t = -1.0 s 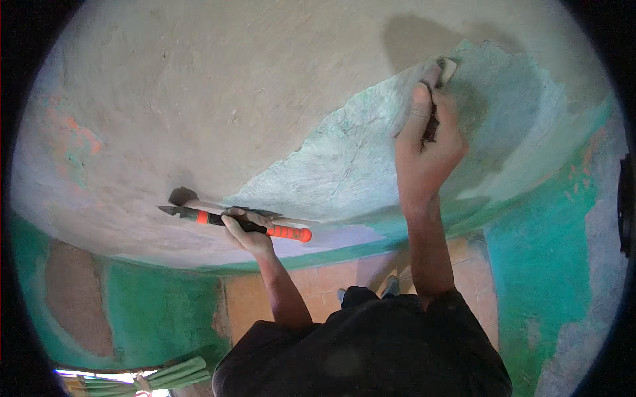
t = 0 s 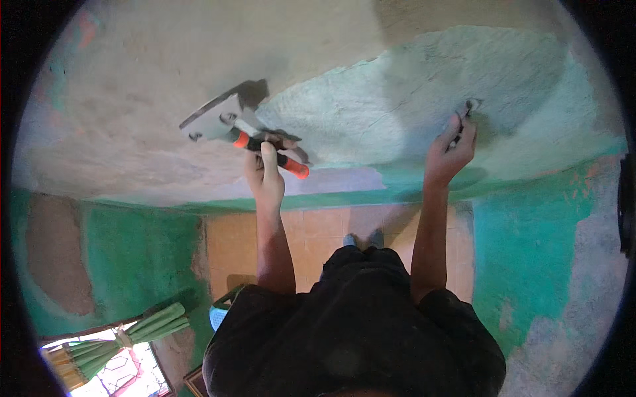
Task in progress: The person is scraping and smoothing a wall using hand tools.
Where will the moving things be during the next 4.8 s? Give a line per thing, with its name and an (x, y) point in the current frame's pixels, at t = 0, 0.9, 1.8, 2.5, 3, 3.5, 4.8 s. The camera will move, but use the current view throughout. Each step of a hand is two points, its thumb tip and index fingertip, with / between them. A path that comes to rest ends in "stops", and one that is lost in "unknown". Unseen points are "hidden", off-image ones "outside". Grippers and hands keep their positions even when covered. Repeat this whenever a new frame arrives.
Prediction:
wide scraper with orange and black handle: (246, 142) (313, 174) (333, 167) (334, 166) (341, 159) (328, 165) (307, 173)
small putty knife with dark handle: (461, 119) (459, 134) (453, 134) (423, 128) (410, 139) (418, 128) (402, 153)
left hand: (264, 144)/(275, 139) (321, 175)/(327, 185) (337, 174)/(346, 189) (338, 172)/(345, 185) (347, 165)/(351, 177) (334, 169)/(341, 183) (313, 180)/(316, 191)
right hand: (453, 120)/(454, 116) (453, 129)/(454, 123) (450, 129)/(450, 126) (423, 130)/(423, 125) (411, 142)/(410, 137) (413, 129)/(412, 124) (398, 149)/(398, 146)

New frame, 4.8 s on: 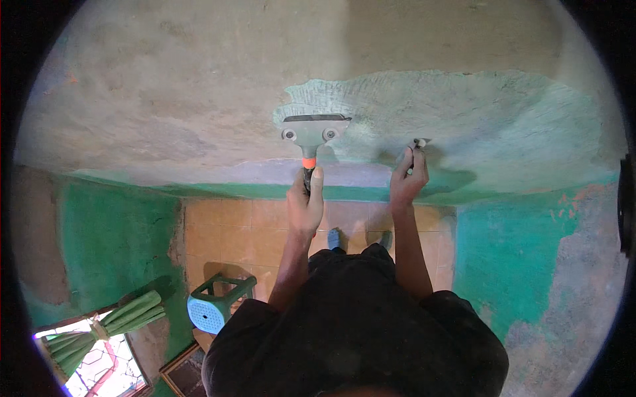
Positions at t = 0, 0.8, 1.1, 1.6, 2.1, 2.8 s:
wide scraper with orange and black handle: (309, 164) (303, 167) (300, 172) (316, 174) (313, 175) (310, 177)
small putty knife with dark handle: (415, 151) (378, 137) (402, 118) (386, 119) (371, 131) (357, 146)
left hand: (316, 172)/(316, 184) (314, 173)/(316, 185) (307, 178)/(312, 192) (318, 181)/(326, 199) (313, 181)/(321, 201) (310, 182)/(316, 201)
right hand: (412, 147)/(412, 143) (376, 138)/(377, 135) (393, 122)/(393, 119) (375, 126)/(377, 122) (365, 136)/(367, 130) (354, 147)/(356, 142)

